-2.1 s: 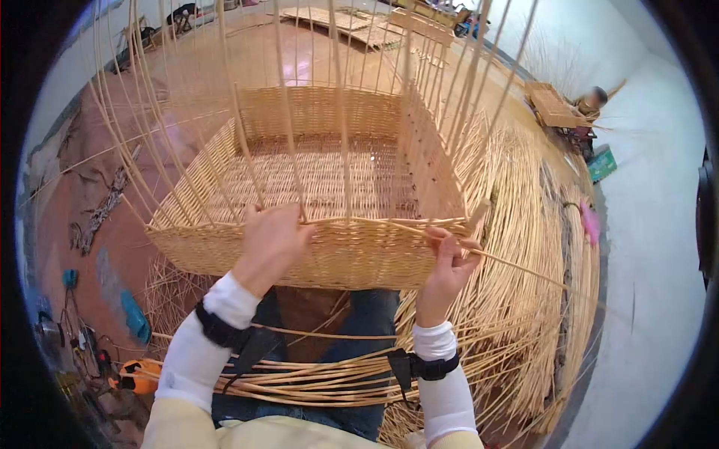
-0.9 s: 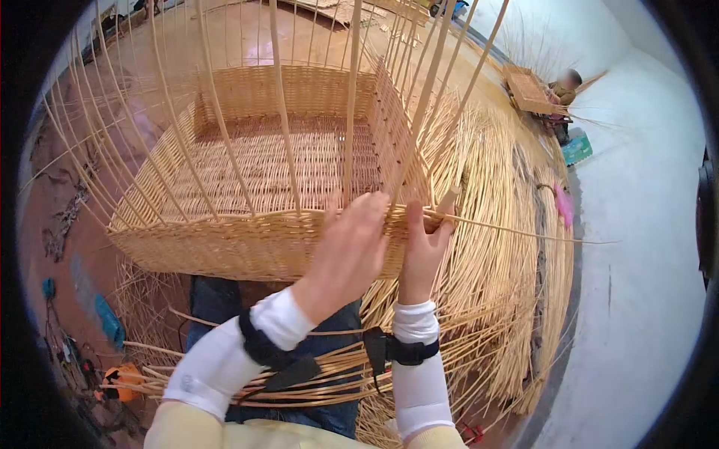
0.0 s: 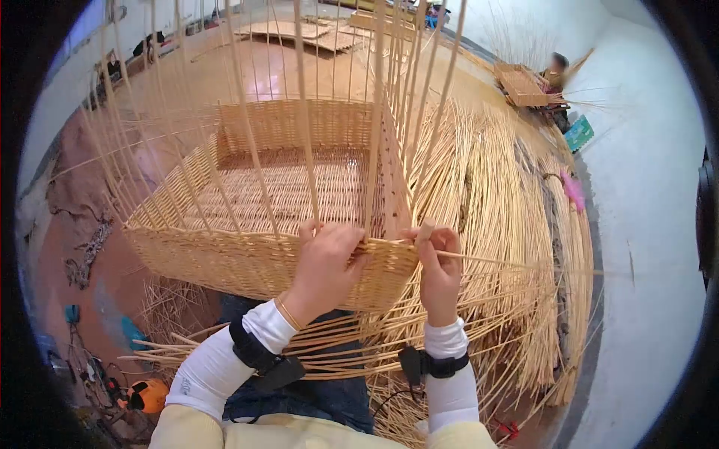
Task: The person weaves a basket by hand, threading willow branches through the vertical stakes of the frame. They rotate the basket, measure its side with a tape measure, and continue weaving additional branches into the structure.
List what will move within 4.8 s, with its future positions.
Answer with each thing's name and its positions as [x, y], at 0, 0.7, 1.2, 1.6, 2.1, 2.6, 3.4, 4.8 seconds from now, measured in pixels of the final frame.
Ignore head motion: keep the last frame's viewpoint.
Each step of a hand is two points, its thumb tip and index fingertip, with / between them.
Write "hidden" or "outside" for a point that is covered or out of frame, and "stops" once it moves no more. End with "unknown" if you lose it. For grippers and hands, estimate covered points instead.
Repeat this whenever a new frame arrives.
rectangular wicker basket with upright stakes: [286, 202] [287, 255] [247, 219] [281, 193] [257, 184] [260, 181] [188, 186] [233, 177]
thin willow weaving rod: [483, 259] [505, 319] [421, 392] [386, 204] [367, 154] [394, 163] hidden hidden
left hand: [370, 258]/[364, 239] [253, 311]/[241, 297] [306, 308]/[312, 287] [311, 309]/[317, 288] [296, 287]/[282, 287] [294, 287]/[283, 279] [304, 203]/[307, 232] [107, 259]/[115, 270]
right hand: [425, 238]/[423, 233] [418, 270]/[416, 264] [335, 324]/[337, 314] [333, 278]/[331, 286] [281, 160]/[294, 122] [314, 243]/[314, 236] [306, 284]/[313, 283] [461, 211]/[468, 206]

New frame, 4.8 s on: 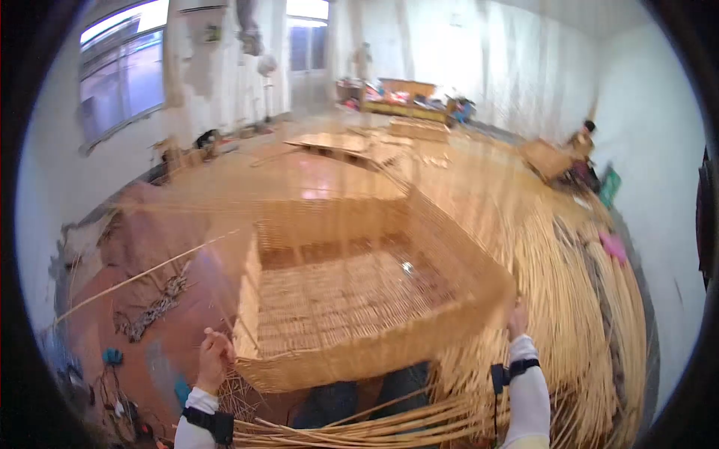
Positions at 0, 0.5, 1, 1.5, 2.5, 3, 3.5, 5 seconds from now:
rectangular wicker basket with upright stakes: [354, 290] [386, 287] [401, 302] [410, 310] [206, 364] [206, 364] [206, 364] [334, 267]
thin willow weaving rod: hidden hidden hidden hidden [403, 403] hidden hidden [459, 352]
small bunch of willow rods: [393, 427] [455, 418] [442, 428] [419, 427] [408, 417] stops
left hand: [219, 334]/[225, 344] [303, 307]/[309, 323] [398, 302]/[398, 304] [420, 345]/[419, 326] [373, 420]/[369, 415] unknown
right hand: [507, 299]/[513, 294] [464, 399]/[464, 394] [452, 412]/[452, 408] [429, 406]/[431, 406] [476, 363]/[466, 376] unknown

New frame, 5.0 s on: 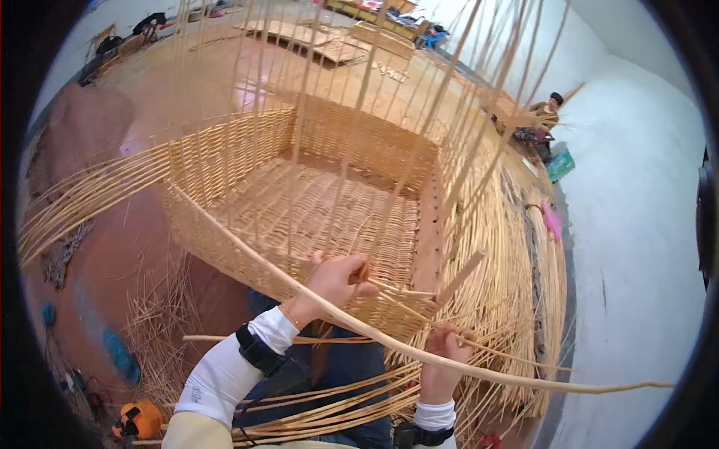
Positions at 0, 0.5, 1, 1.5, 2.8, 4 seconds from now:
rectangular wicker basket with upright stakes: [315, 219] [320, 203] [336, 230] [376, 242] [321, 376] [298, 288]
thin willow weaving rod: [455, 336] [464, 145] [499, 319] [498, 341] [461, 237] [406, 288]
left hand: [377, 290]/[360, 280] [376, 273]/[358, 277] [374, 281]/[356, 277] [394, 289]/[388, 289] [408, 326]/[397, 305] [287, 340]/[270, 339]
right hand: [455, 333]/[463, 332] [440, 183]/[483, 140] [502, 322]/[513, 305] [488, 327]/[464, 324] [419, 293]/[399, 299] [361, 254]/[371, 207]

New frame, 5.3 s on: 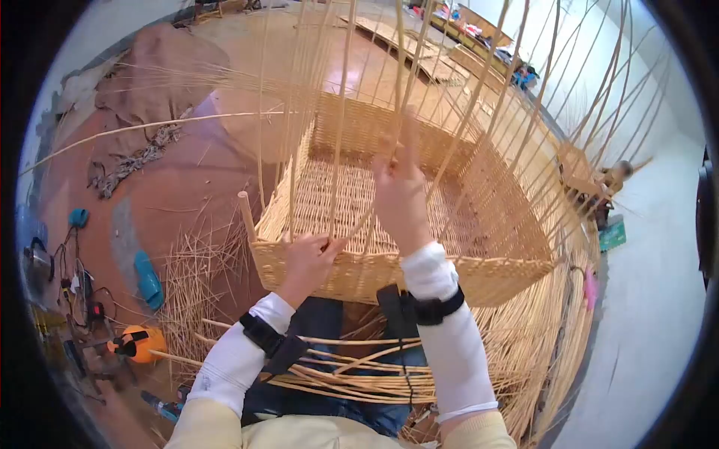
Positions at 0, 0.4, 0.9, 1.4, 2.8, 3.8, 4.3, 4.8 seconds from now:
rectangular wicker basket with upright stakes: [388, 208] [378, 213] [388, 212] [382, 210] [395, 211] [419, 220] [413, 212] [413, 210]
thin willow weaving rod: [393, 157] [445, 281] [412, 148] [491, 294] [534, 260] [564, 292] [489, 261] [473, 229]
left hand: [342, 241]/[331, 248] [323, 223]/[309, 220] [374, 232]/[353, 237] [378, 223]/[359, 217] [461, 254]/[444, 258] [522, 281]/[526, 270] [518, 297]/[524, 279] [498, 246]/[496, 247]
right hand: [391, 173]/[401, 139] [409, 264]/[413, 264] [418, 166]/[430, 143] [450, 269]/[453, 266] [552, 263]/[581, 257] [562, 294]/[553, 283] [518, 283]/[530, 283] [511, 282]/[519, 274]

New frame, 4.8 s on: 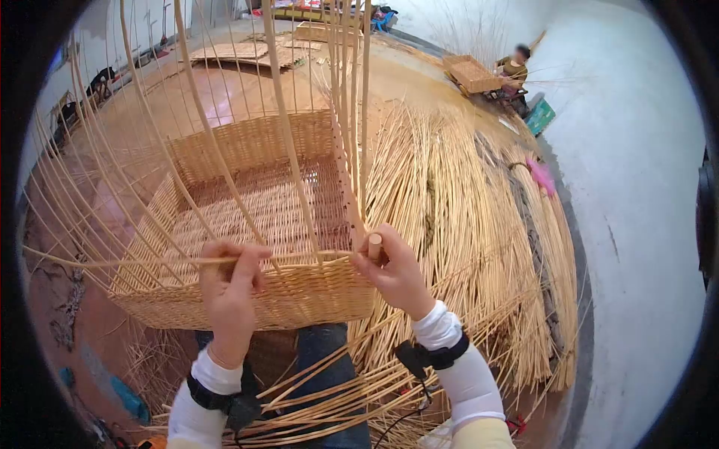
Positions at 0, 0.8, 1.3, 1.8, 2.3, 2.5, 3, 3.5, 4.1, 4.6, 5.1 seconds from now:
rectangular wicker basket with upright stakes: [253, 224] [260, 236] [256, 236] [256, 251] [270, 240] [263, 242] [263, 242] [248, 247] [196, 259] [182, 250] [195, 247]
thin willow weaving rod: hidden hidden hidden hidden hidden [397, 388] [399, 367] outside [369, 386] [312, 335] [341, 330]
small bunch of willow rods: [376, 398] [376, 398] [328, 385] [331, 383] [337, 383] [345, 397] [304, 416] stops
left hand: [250, 252]/[250, 253] [96, 305]/[90, 290] [117, 330]/[113, 322] [237, 394]/[233, 373] [277, 400]/[273, 396] [271, 420]/[267, 416] [204, 424]/[209, 420] [101, 236]/[113, 221] [251, 373]/[245, 361] [207, 286]/[197, 264] [263, 289]/[252, 274]
right hand: [354, 263]/[363, 247] [383, 265]/[394, 258] [289, 392]/[304, 390] [307, 441]/[316, 439] [353, 373]/[359, 375] [397, 383]/[391, 380] [417, 407]/[411, 383] outside [426, 390]/[441, 377] [327, 330]/[340, 328] [348, 327]/[357, 322]

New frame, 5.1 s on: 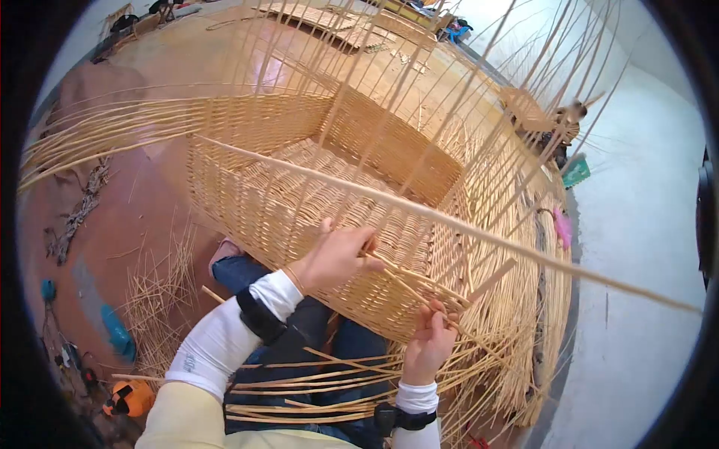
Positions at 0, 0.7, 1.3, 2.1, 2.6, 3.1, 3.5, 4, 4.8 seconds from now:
rectangular wicker basket with upright stakes: [326, 208] [331, 211] [351, 237] [368, 240] [398, 240] [394, 214] [372, 212] [420, 251] [513, 318]
thin willow weaving rod: [444, 315] [466, 297] [509, 346] [522, 344] [524, 334] [377, 212] [283, 174] [604, 207] [527, 234]
left hand: [382, 266]/[369, 249] [387, 255]/[368, 247] [441, 284]/[429, 274] [447, 293]/[431, 290] [465, 318]/[467, 302] [450, 332]/[460, 304] [424, 284]/[413, 276] [492, 278]/[491, 257] [444, 330]/[448, 304]
right hand: [444, 314]/[449, 311] [498, 303]/[481, 299] [486, 337]/[475, 323] [509, 321]/[512, 321] [527, 340]/[515, 337] [437, 301]/[458, 291] [454, 311]/[457, 297] [456, 303]/[464, 304] [471, 343]/[509, 315]

